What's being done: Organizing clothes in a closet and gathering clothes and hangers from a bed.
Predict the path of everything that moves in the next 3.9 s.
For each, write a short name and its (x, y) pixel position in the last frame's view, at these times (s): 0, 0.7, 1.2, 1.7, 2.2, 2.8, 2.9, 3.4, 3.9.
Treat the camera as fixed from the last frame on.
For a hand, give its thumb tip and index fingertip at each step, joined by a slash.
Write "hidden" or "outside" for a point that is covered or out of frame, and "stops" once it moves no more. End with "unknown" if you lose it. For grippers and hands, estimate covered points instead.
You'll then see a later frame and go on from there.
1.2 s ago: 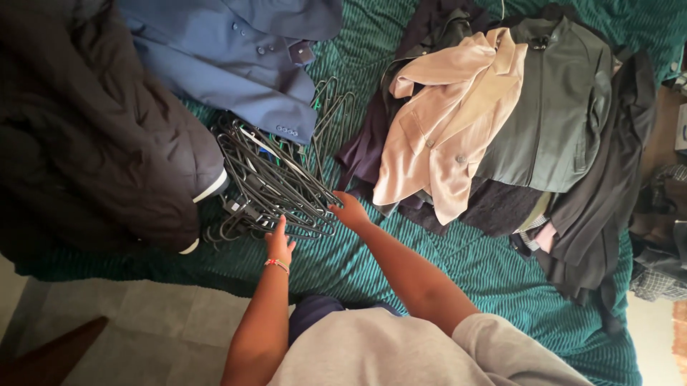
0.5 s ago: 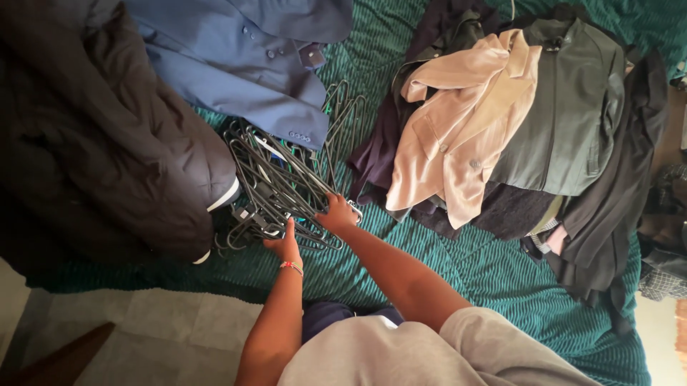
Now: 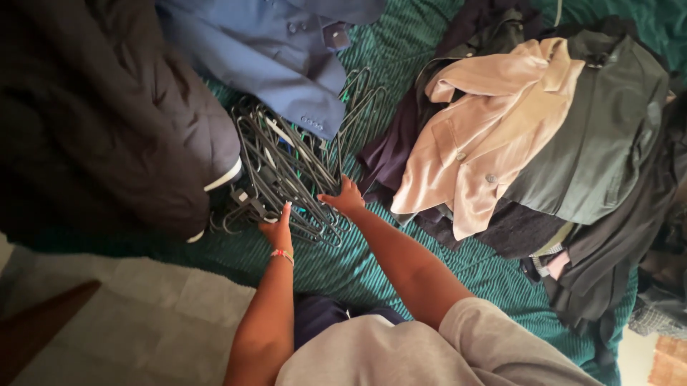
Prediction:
bunch of black plastic hangers: (292, 174) (297, 182) (307, 198) (356, 182) (443, 127) (553, 196) (554, 190) (575, 195) (593, 231)
left hand: (288, 203)/(268, 201) (312, 217)/(281, 217) (303, 242)/(279, 248) (352, 242)/(310, 241) (484, 289)/(436, 254) (540, 380)/(543, 364) (542, 381)/(543, 362) outside/(556, 365) outside/(578, 374)
right hand: (318, 199)/(345, 172) (326, 219)/(346, 191) (346, 237)/(350, 220) (406, 245)/(405, 232) (454, 254)/(447, 225) (627, 269)/(577, 264) (626, 266)/(578, 251) (608, 270)/(591, 255) (645, 280)/(633, 289)

